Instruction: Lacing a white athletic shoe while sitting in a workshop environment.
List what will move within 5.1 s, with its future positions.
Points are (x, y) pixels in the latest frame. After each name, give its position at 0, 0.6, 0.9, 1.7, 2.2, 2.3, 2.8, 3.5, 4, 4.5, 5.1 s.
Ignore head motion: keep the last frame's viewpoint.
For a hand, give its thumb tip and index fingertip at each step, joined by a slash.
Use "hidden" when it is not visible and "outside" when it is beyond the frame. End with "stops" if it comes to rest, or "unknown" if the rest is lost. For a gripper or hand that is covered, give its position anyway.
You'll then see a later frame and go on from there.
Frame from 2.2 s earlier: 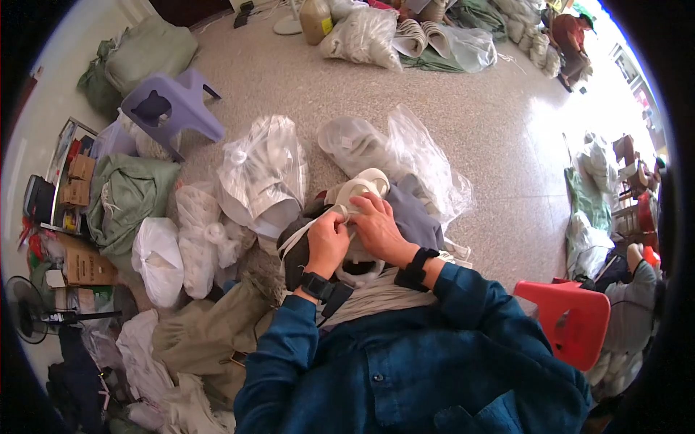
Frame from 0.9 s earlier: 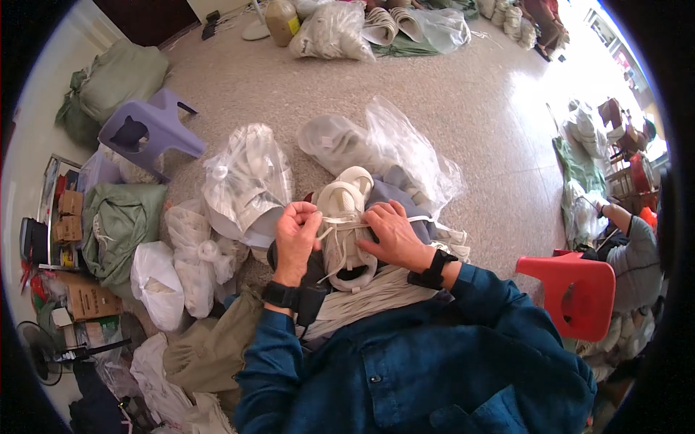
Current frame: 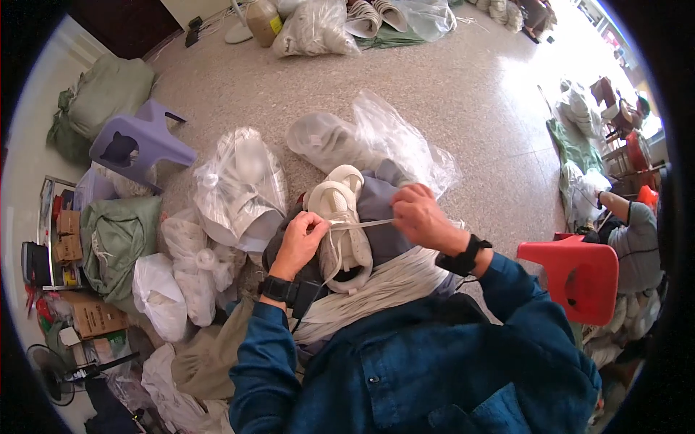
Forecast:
white shoelace: (350, 226) (372, 226) (357, 228) (350, 231) (348, 238) (349, 238) (332, 221) (343, 227) (344, 227) (341, 229) (339, 227)
left hand: (328, 224)/(323, 226) (332, 231)/(325, 223) (332, 224)/(331, 222) (338, 233)/(337, 224) (342, 235)/(338, 231) (342, 232)/(339, 228) (280, 218)/(289, 195) (183, 312)/(185, 307) (155, 347)/(156, 352) (303, 280)/(310, 275) (322, 230)/(325, 231)
right hand: (397, 221)/(399, 216) (467, 226)/(471, 224) (384, 227)/(383, 220) (372, 238)/(365, 231) (364, 272)/(366, 268) (364, 271)/(367, 266) (365, 248)/(371, 247) (479, 191)/(478, 211) (563, 196)/(558, 198) (452, 205)/(448, 206) (361, 234)/(362, 233)

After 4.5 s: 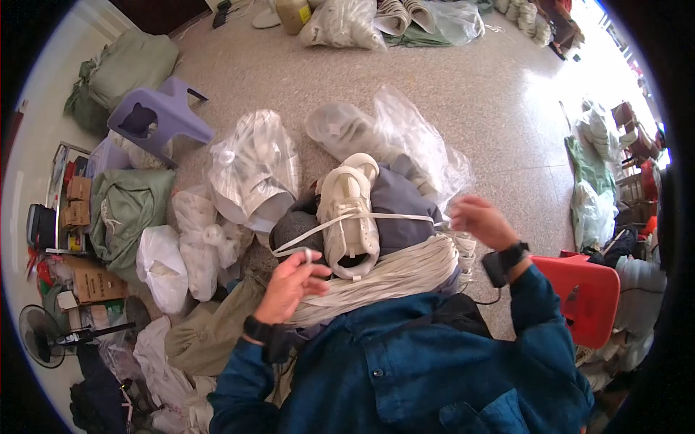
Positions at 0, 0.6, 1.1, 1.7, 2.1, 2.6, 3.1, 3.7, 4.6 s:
white shoelace: (352, 215) (350, 214) (350, 210) (346, 211) (346, 209) (346, 206) (345, 206) (331, 222) (351, 207)
left hand: (308, 261)/(316, 257) (333, 215)/(336, 216) (338, 222)/(333, 222) (372, 246)/(366, 227) (364, 237)/(355, 215) (362, 233)/(363, 212) (361, 227)/(366, 210) (192, 251)/(198, 240) (346, 220)/(343, 219)
right hand: (464, 205)/(459, 206) (371, 223)/(372, 222) (375, 213)/(374, 209) (371, 214)/(373, 211) (373, 217)/(376, 213) (369, 219)/(372, 214) (368, 229)/(373, 215) (375, 229)/(374, 212) (366, 230)/(373, 222)

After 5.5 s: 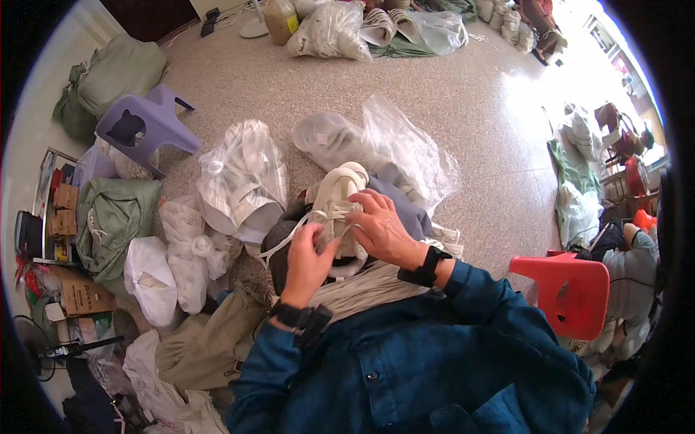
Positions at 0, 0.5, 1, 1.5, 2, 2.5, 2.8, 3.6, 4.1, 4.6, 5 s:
white shoelace: (332, 215) (323, 213) (343, 217) (357, 216) (344, 214) (343, 216) (343, 217) (348, 214) (355, 222) (361, 221) (345, 215)
left hand: (334, 243)/(322, 232) (328, 224)/(326, 213) (328, 227)/(325, 225) (331, 219)/(324, 220) (327, 214)/(324, 204) (325, 215)/(322, 216) (324, 209)/(330, 214) (332, 216)/(333, 212) (321, 214)/(320, 211) (330, 229)/(327, 216) (338, 241)/(337, 228)
right hand: (356, 231)/(351, 219) (348, 230)/(338, 218) (414, 213)/(415, 210) (440, 215)/(439, 207) (368, 226)/(362, 211) (365, 223)/(364, 215) (365, 222)/(368, 216) (365, 223)/(367, 216) (419, 227)/(420, 224) (433, 226)/(436, 223) (364, 226)/(367, 216)

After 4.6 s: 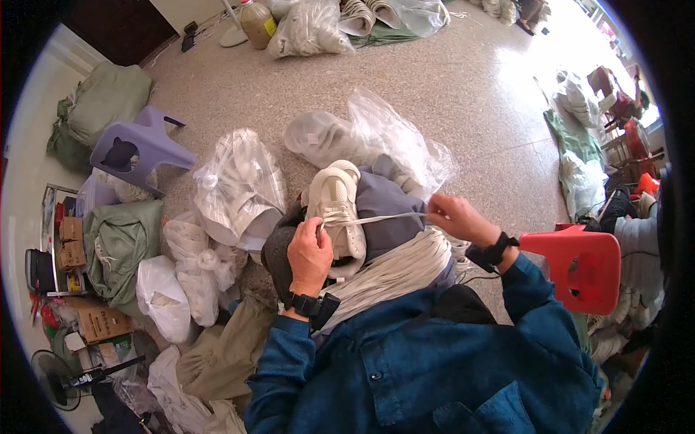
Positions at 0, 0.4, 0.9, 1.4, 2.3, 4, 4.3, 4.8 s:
white shoelace: (355, 220) (338, 217) (338, 222) (336, 229) (325, 223) (337, 223) stops
left hand: (325, 232)/(320, 219) (334, 243)/(331, 231) (328, 240)/(331, 233) (312, 244)/(312, 239) (238, 220)/(239, 197) (323, 229)/(322, 229) (318, 216)/(318, 215) (319, 224)/(315, 222)
right hand: (429, 216)/(433, 212) (358, 225)/(359, 215) (370, 230)/(368, 223) (357, 232)/(363, 233) (373, 239)/(380, 245) (368, 240)/(367, 241) (367, 228)/(367, 229) (364, 220)/(366, 220)

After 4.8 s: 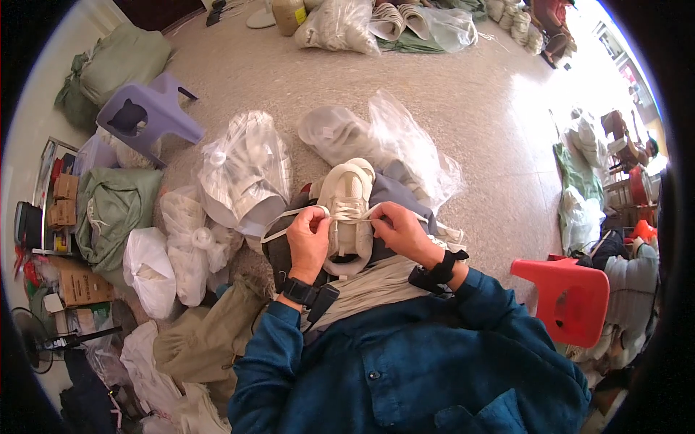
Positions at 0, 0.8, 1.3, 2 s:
left hand: (329, 217)/(325, 215) (361, 244)/(358, 229) (358, 242)/(357, 229) (352, 239)/(356, 229)

